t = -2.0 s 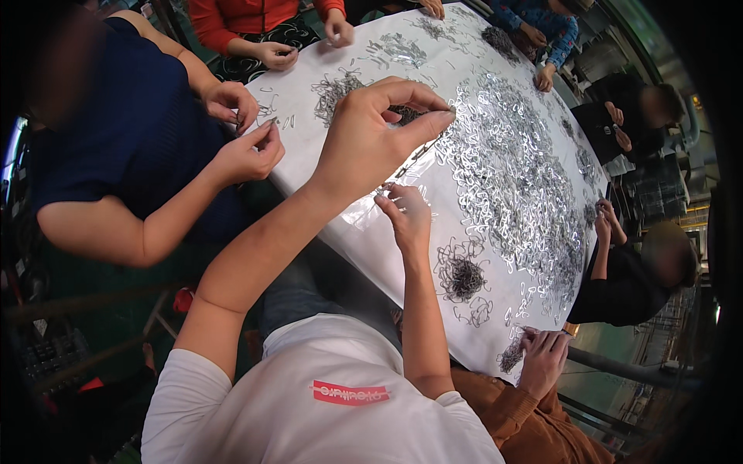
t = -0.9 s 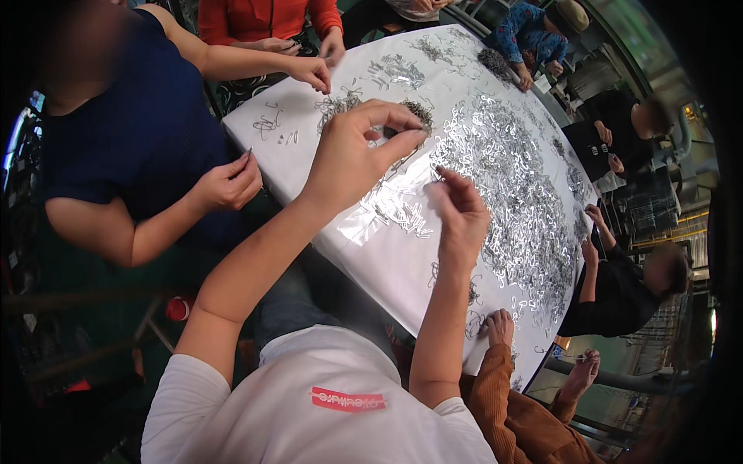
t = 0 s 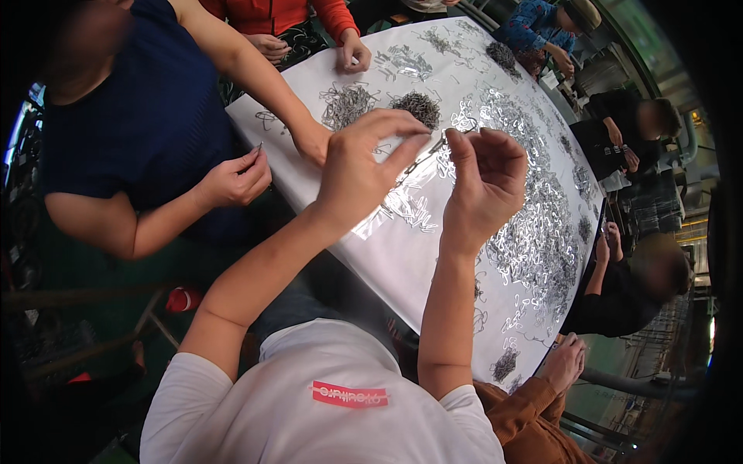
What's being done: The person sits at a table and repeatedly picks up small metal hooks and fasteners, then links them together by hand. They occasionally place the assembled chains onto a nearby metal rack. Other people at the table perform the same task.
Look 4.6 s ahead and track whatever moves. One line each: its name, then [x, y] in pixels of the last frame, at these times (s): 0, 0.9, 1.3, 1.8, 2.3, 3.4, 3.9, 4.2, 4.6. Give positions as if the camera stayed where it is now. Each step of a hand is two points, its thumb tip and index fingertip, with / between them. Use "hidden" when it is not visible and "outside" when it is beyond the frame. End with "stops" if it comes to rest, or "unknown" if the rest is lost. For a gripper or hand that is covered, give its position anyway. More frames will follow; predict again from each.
linked metal chain: [421, 160] [428, 183] [416, 181] [427, 144] [390, 152] [335, 273] stops
silver metal link: hidden [426, 132] [462, 123] [449, 117] hidden hidden hidden hidden hidden
dark wire hook: hidden hidden hidden hidden hidden [377, 151] [368, 192] [353, 245] [340, 264]
left hand: [419, 141]/[421, 125] [406, 155]/[407, 148] [457, 132]/[454, 125] [443, 125]/[435, 118] [381, 139]/[384, 120] [327, 287]/[331, 280] [332, 279]/[332, 273] [329, 277]/[330, 270] [328, 275]/[327, 268]
right hand: [451, 132]/[482, 132] [455, 168]/[485, 175] [440, 154]/[468, 163] [430, 142]/[450, 148] [395, 161]/[397, 154] [378, 164]/[377, 158] [371, 209]/[366, 207] [355, 249]/[351, 246] [342, 266]/[344, 267]

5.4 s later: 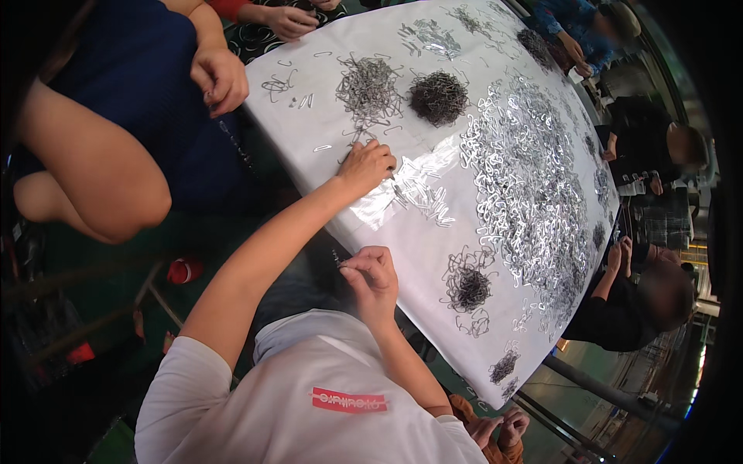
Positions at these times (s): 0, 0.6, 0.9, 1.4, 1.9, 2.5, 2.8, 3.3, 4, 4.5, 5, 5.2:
linked metal chain: [337, 258] [332, 255] [331, 247] [332, 250] [336, 251] [337, 252] [337, 251] [343, 249] [350, 262] [350, 251] [340, 242] [337, 244]
silver metal link: [392, 172] [336, 242] [334, 243] hidden hidden hidden hidden hidden hidden hidden hidden hidden
dark wire hook: hidden hidden hidden [371, 142] [365, 160] [353, 241] [352, 241] [361, 247] hidden hidden hidden hidden
silver metal link: hidden hidden hidden hidden hidden hidden hidden hidden [371, 177] [357, 236] hidden hidden
left hand: [389, 173]/[390, 168] [331, 242]/[332, 236] [325, 247]/[328, 238] [328, 256]/[329, 249] [334, 256]/[335, 249] [336, 257]/[339, 247] [335, 255]/[336, 244] [336, 222]/[336, 206] [368, 181]/[367, 173] [351, 240]/[352, 231] [335, 247]/[337, 240] [333, 251]/[335, 243]
right hand: [343, 269]/[345, 264] [337, 259]/[341, 254] [334, 256]/[338, 251] [372, 149]/[378, 145] [368, 160]/[372, 160] [353, 247]/[354, 247] [353, 247]/[353, 245] [354, 253]/[358, 251] [357, 262]/[362, 262] [352, 252]/[358, 251] [397, 180]/[398, 173] [403, 125]/[402, 122]

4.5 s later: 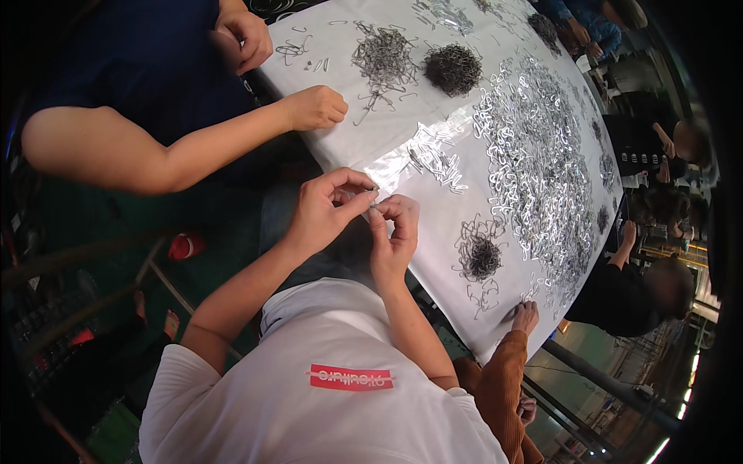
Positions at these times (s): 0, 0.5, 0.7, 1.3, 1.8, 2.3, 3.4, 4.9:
dark wire hook: hidden hidden [411, 92] [386, 187] [379, 209] hidden hidden hidden
silver metal link: hidden hidden hidden hidden hidden [413, 136] [363, 203] hidden
left hand: [370, 197]/[372, 188] [352, 206]/[355, 198] [349, 209]/[353, 201] [360, 214]/[362, 204] [363, 220]/[366, 208] [413, 141]/[410, 132] [355, 210]/[356, 200] [368, 213]/[367, 206]
right hand: [370, 211]/[376, 210] [412, 144]/[414, 138] [417, 94]/[416, 91] [392, 186]/[388, 185] [376, 214]/[381, 212] [374, 231]/[378, 227] [356, 219]/[361, 213] [404, 128]/[403, 131]

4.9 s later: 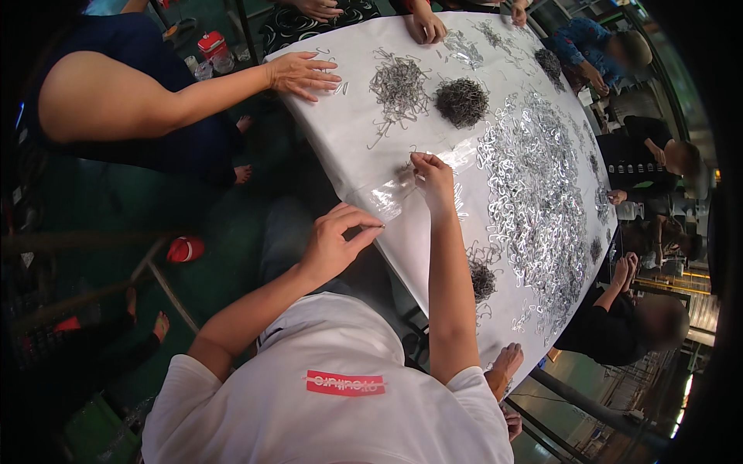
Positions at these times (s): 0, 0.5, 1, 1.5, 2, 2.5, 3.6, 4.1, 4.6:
linked metal chain: [378, 226] [379, 230] [377, 229] [389, 236] [389, 241] [388, 241] [383, 235] [387, 233] [389, 231]
dark wire hook: [412, 154] [420, 171] [403, 223] [403, 229] hidden hidden hidden hidden hidden
silver metal link: hidden hidden hidden hidden [435, 157] [408, 189] [388, 237] hidden hidden
dark wire hook: hidden hidden hidden hidden hidden hidden [405, 169] [407, 227] [408, 224]
left hand: [377, 231]/[377, 224] [376, 234]/[378, 228] [374, 235]/[377, 228] [382, 239]/[386, 233] [433, 161]/[433, 155] [406, 193]/[406, 189] [382, 239]/[385, 232] [384, 239]/[391, 226] [385, 234]/[392, 213]
right hand: [413, 155]/[412, 158] [421, 169]/[422, 172] [407, 219]/[404, 222] [402, 234]/[403, 236] [390, 248]/[395, 248] [390, 244]/[394, 245] [407, 170]/[413, 170] [405, 237]/[417, 229] [405, 234]/[419, 231]

